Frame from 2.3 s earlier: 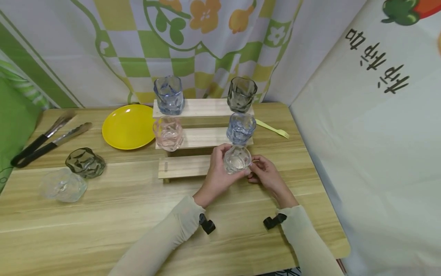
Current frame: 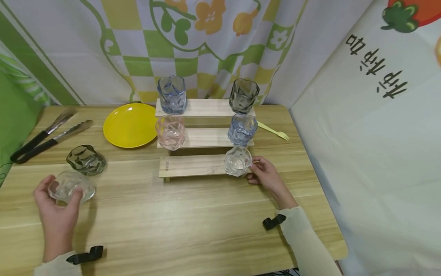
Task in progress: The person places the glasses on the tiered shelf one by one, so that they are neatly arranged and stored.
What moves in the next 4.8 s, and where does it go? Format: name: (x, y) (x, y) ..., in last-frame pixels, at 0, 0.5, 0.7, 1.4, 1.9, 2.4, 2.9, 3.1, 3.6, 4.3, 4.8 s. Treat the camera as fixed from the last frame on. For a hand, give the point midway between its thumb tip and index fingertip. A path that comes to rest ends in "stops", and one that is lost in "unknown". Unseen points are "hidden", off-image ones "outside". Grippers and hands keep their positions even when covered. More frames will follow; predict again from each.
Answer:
clear faceted glass: (72, 188) (73, 189) (76, 189) (80, 190) (113, 183) (169, 173) (199, 161) (206, 160) stops
left hand: (71, 181) (77, 183) (79, 184) (87, 183) (121, 177) (176, 170) (208, 160) (215, 157) (213, 157) (128, 164) (87, 154)

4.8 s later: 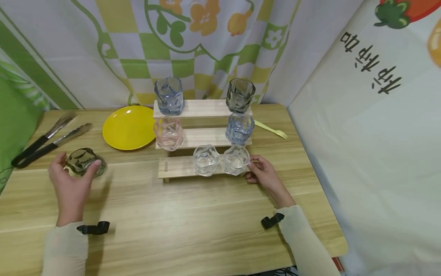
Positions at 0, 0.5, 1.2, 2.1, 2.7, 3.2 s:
dark green faceted glass: (85, 163) (85, 162) (91, 168) (97, 169) (144, 165) (167, 163)
left hand: (87, 157) (90, 154) (93, 158) (104, 162) (151, 161) (174, 159)

